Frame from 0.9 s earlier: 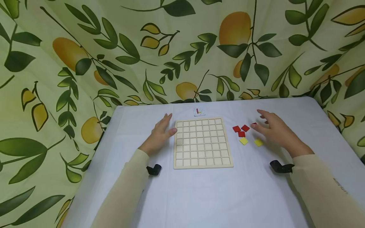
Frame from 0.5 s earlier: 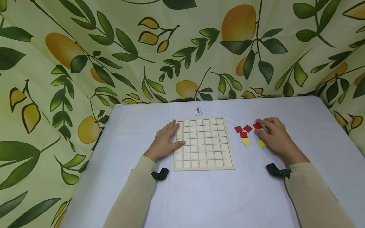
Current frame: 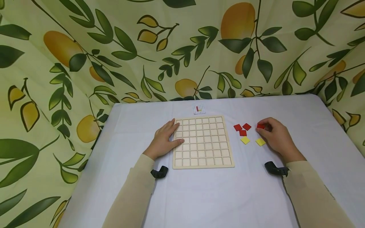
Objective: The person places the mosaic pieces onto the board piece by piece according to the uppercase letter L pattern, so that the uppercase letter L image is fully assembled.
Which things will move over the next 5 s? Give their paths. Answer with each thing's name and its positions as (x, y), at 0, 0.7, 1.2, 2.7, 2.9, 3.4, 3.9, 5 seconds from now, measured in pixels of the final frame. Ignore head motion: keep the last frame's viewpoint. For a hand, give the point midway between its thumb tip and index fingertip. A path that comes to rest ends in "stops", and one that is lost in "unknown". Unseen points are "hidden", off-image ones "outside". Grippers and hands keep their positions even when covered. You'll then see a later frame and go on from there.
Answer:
red square tile: (261, 126) (249, 124) (218, 130) (192, 128) stops
right hand: (261, 127) (250, 125) (221, 129) (194, 127) (194, 123) (214, 111) (245, 107) (250, 125)

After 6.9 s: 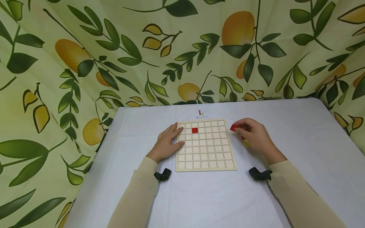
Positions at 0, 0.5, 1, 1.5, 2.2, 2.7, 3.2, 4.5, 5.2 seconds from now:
red square tile: (234, 127) (213, 133) (198, 135) (195, 136) stops
right hand: (237, 128) (215, 133) (200, 135) (198, 137) (197, 138) (209, 127) (238, 113) (242, 131) (244, 133)

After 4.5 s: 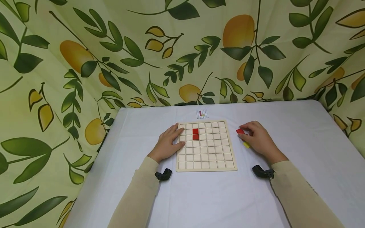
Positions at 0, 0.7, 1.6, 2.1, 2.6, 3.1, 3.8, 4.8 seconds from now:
red square tile: (240, 132) (243, 132) (244, 132) (241, 129) (220, 136) (203, 142) (196, 143) (196, 143)
right hand: (242, 132) (244, 134) (244, 134) (241, 130) (221, 136) (204, 142) (197, 143) (198, 143)

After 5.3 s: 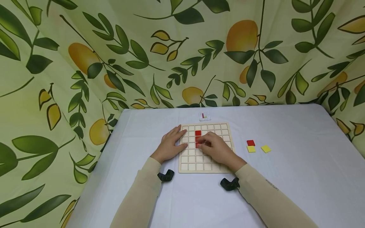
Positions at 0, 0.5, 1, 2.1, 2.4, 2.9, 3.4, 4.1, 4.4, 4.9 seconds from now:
red square tile: (250, 143) (250, 143) (250, 143) (250, 143) (250, 143) (250, 141) (251, 141) (250, 137) (245, 138) (235, 142)
right hand: (199, 144) (210, 127) (237, 121) (259, 129) (256, 137) (255, 142) (255, 142) (254, 138) (249, 138) (238, 143)

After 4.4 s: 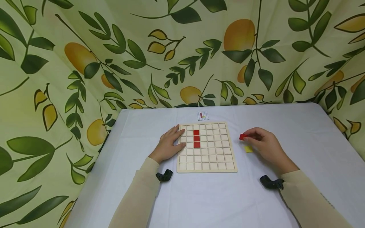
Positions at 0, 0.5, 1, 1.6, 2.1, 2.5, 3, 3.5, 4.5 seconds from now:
red square tile: (243, 137) (233, 141) (218, 148) (201, 151) (197, 150) stops
right hand: (247, 137) (236, 142) (221, 149) (203, 152) (199, 151) (200, 152) (198, 153) (198, 147) (222, 132)

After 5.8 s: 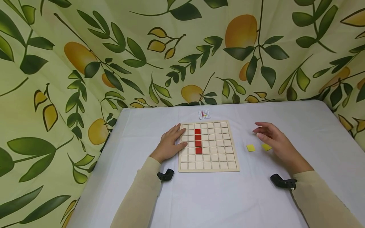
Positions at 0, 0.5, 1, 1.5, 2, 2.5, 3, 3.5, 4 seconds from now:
yellow square tile: (251, 148) (251, 147) (251, 145) (250, 142) (243, 142) (231, 147) (216, 150) (206, 150) (206, 151)
right hand: (259, 130) (252, 147) (254, 147) (254, 142) (247, 142) (233, 147) (219, 150) (209, 149) (209, 151)

